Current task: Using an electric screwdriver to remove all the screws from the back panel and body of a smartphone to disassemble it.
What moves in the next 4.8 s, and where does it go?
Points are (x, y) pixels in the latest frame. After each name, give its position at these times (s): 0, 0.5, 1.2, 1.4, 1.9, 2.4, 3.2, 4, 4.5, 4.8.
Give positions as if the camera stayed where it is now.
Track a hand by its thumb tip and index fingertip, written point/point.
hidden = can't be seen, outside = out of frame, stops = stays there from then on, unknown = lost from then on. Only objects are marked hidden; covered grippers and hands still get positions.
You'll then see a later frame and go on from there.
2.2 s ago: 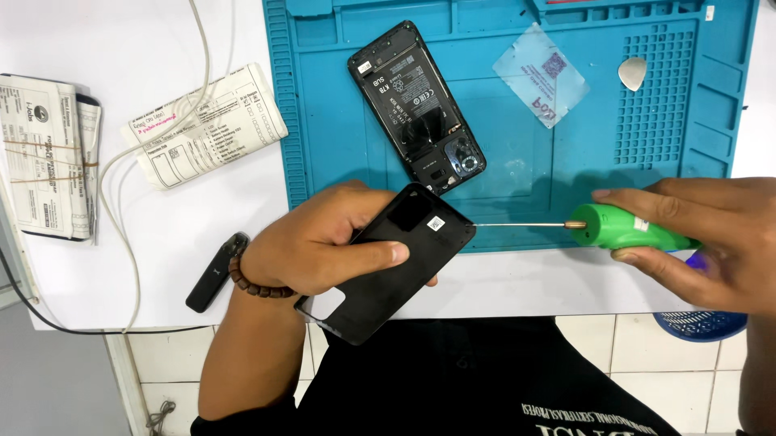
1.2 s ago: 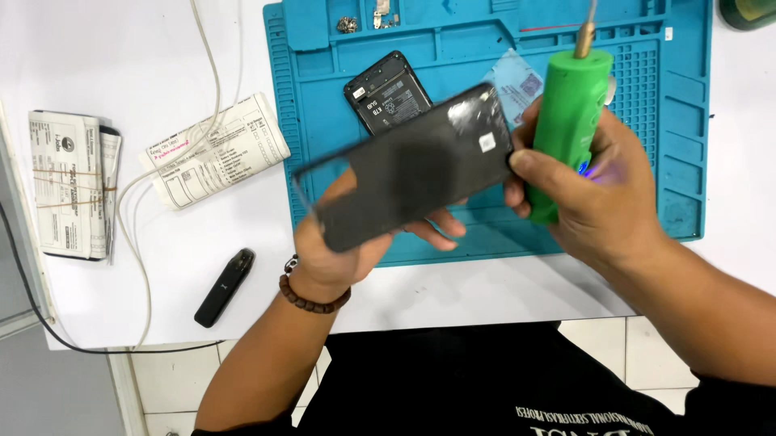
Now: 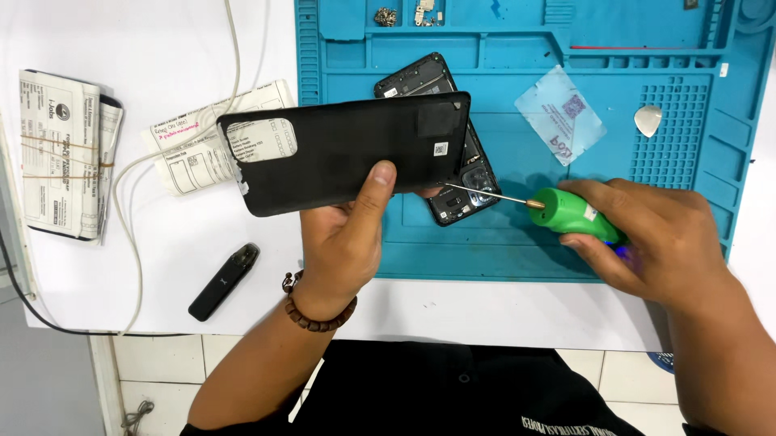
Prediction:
black phone back cover: (344, 153) (345, 153) (337, 150) (337, 149) (331, 148) (325, 155) (339, 163) (343, 161) stops
green electric screwdriver: (575, 216) (576, 213) (568, 207) (569, 207) (569, 205) (597, 199) (568, 206) stops
left hand: (390, 166)/(388, 127) (388, 165)/(390, 134) (380, 163)/(395, 132) (378, 162)/(394, 129) (375, 163)/(384, 124) (377, 169)/(386, 132) (392, 177)/(391, 133) (397, 176)/(399, 133) (398, 174)/(398, 131) (402, 175)/(406, 134)
right hand: (564, 240)/(565, 188) (567, 238)/(569, 187) (561, 225)/(569, 184) (560, 223)/(571, 183) (561, 223)/(569, 183) (588, 219)/(587, 179) (559, 225)/(563, 187) (562, 221)/(569, 183) stops

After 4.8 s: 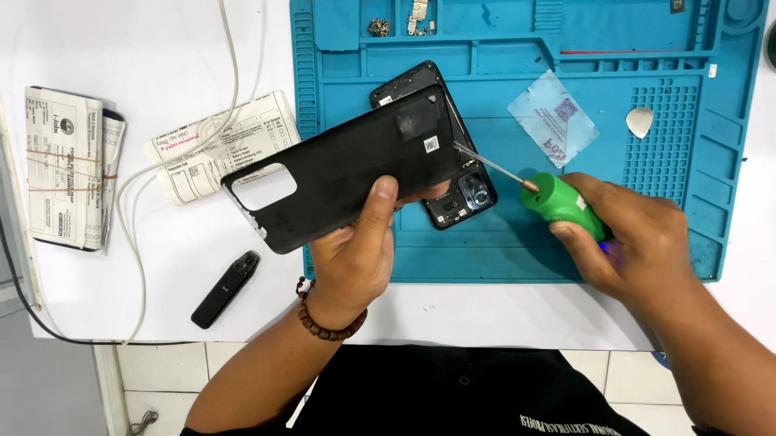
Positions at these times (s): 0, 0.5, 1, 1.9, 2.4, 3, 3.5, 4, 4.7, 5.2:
black phone back cover: (342, 167) (347, 168) (346, 168) (355, 171) (360, 172) (362, 173) (351, 170) (347, 165) (332, 167) (330, 167)
green electric screwdriver: (560, 205) (564, 204) (560, 203) (566, 197) (567, 194) (567, 192) (580, 187) (575, 201) (567, 204) (564, 204)
left hand: (396, 183)/(399, 143) (397, 184)/(406, 148) (399, 185)/(405, 146) (407, 186)/(416, 154) (411, 191)/(418, 154) (411, 189)/(418, 156) (395, 188)/(391, 154) (383, 190)/(363, 147) (371, 188)/(343, 149) (369, 187)/(352, 160)
right hand: (556, 224)/(560, 184) (558, 220)/(562, 183) (556, 220)/(561, 182) (563, 213)/(562, 176) (562, 211)/(564, 172) (564, 207)/(565, 172) (583, 204)/(577, 170) (563, 222)/(570, 176) (557, 222)/(562, 180) (555, 223)/(562, 179)

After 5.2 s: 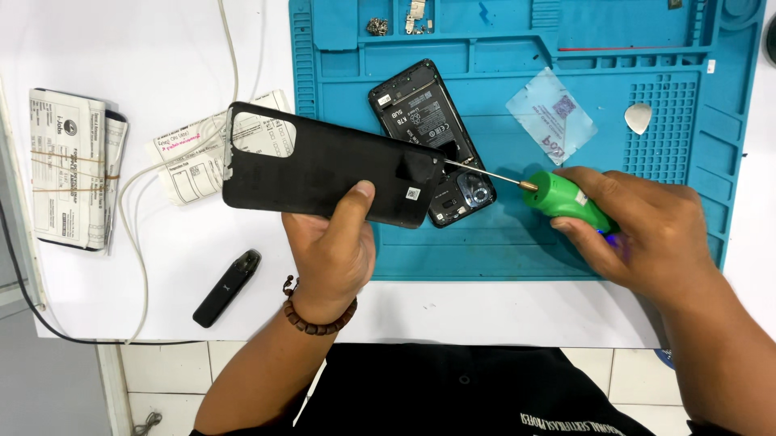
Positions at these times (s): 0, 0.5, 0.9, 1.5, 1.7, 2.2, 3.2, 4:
black phone back cover: (330, 165) (338, 164) (351, 165) (370, 169) (380, 170) (427, 201) (363, 153) (343, 169)
green electric screwdriver: (564, 201) (563, 200) (562, 199) (560, 200) (560, 199) (563, 191) (629, 161) (494, 310)
left hand: (369, 185)/(351, 157) (375, 185)/(359, 158) (384, 185)/(378, 178) (401, 188)/(391, 155) (410, 192)/(407, 167) (443, 222)/(430, 236) (336, 145)/(330, 124) (522, 218)/(523, 238)
right hand: (555, 220)/(562, 176) (554, 217)/(561, 177) (552, 216)/(561, 176) (549, 218)/(557, 177) (551, 216)/(558, 177) (555, 208)/(568, 169) (642, 164)/(613, 144) (500, 298)/(481, 269)

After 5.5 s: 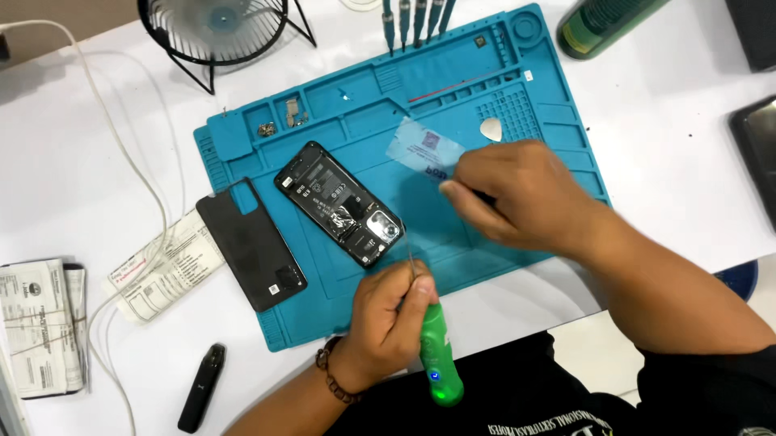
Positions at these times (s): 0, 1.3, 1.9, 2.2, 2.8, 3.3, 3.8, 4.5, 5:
green electric screwdriver: (433, 337) (437, 315) (459, 189) (460, 181) (454, 185) (429, 223) (421, 241) (452, 161) (441, 182)
opened smartphone body: (339, 203) (339, 203) (339, 203) (344, 213) (291, 202) (258, 209) (205, 201) (333, 195) (335, 245)
left hand: (426, 280)/(432, 306) (423, 256)/(430, 282) (323, 240)/(357, 166) (324, 213)/(343, 187) (313, 196)/(285, 165) (252, 198)/(220, 180) (194, 208)/(144, 189) (193, 235)/(253, 197) (332, 231)/(326, 200)
right hand: (460, 179)/(496, 197) (665, 240)/(699, 220) (453, 206)/(433, 177) (452, 193)/(431, 166) (454, 194)/(430, 171) (435, 243)/(416, 223) (429, 257)/(409, 241) (414, 185)/(425, 155) (433, 213)/(427, 188)

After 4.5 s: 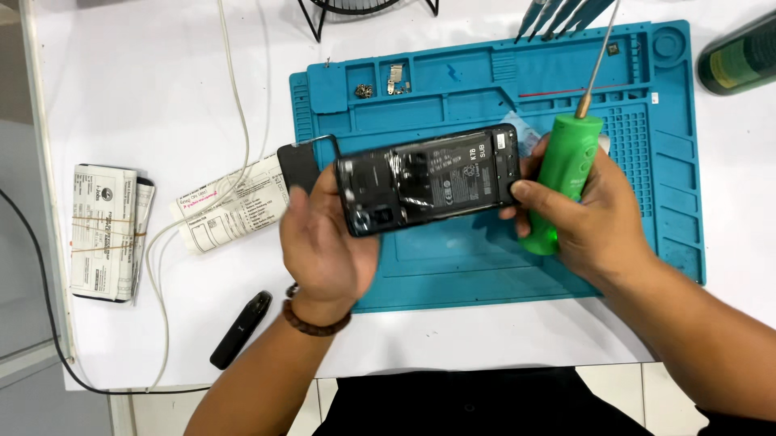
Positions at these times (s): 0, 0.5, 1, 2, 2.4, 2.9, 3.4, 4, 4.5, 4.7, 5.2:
green electric screwdriver: (563, 176) (545, 194) (548, 199) (548, 200) (551, 198) (556, 198) (559, 198) (558, 198) (552, 202) (553, 199) (545, 202)
opened smartphone body: (427, 180) (413, 233) (389, 212) (392, 222) (394, 221) (397, 223) (396, 227) (396, 229) (400, 230) (402, 231) (408, 233)
left hand: (296, 188)/(365, 165) (422, 217)/(419, 184) (401, 195)/(392, 159) (405, 202)/(398, 166) (406, 202)/(399, 171) (411, 205)/(404, 172) (415, 212)/(408, 184) (414, 214)/(408, 192) (420, 217)/(412, 196) (422, 215)/(416, 193) (428, 218)/(419, 197)
right hand: (514, 190)/(532, 162) (529, 224)/(525, 196) (548, 228)/(533, 178) (546, 229)/(531, 177) (548, 226)/(533, 177) (552, 227)/(540, 176) (555, 231)/(542, 175) (552, 230)/(544, 172) (547, 233)/(538, 178) (549, 229)/(540, 175) (542, 231)/(530, 178)

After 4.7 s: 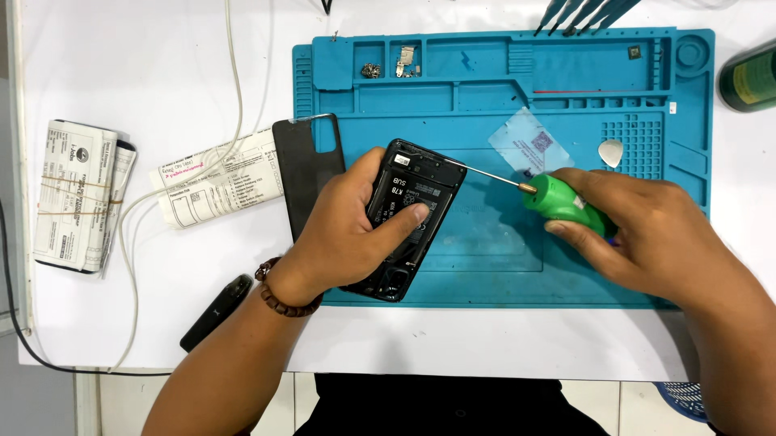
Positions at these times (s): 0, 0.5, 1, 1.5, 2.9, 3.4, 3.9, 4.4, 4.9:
green electric screwdriver: (564, 203) (555, 205) (550, 206) (547, 207) (537, 213) (544, 207) (546, 216) (558, 223) (552, 219)
opened smartphone body: (404, 220) (410, 224) (410, 225) (412, 226) (418, 229) (421, 236) (447, 281) (427, 175) (362, 148)
left hand: (428, 205)/(422, 182) (432, 209)/(425, 186) (432, 210)/(424, 188) (433, 211)/(425, 191) (436, 217)/(425, 199) (436, 228)/(425, 211) (470, 274)/(481, 233) (412, 200)/(405, 130) (378, 173)/(352, 123)
right hand: (556, 235)/(552, 177) (549, 236)/(542, 180) (542, 235)/(536, 182) (539, 238)/(538, 181) (528, 242)/(526, 187) (537, 236)/(541, 181) (510, 246)/(511, 211) (508, 239)/(523, 205) (542, 253)/(542, 194)

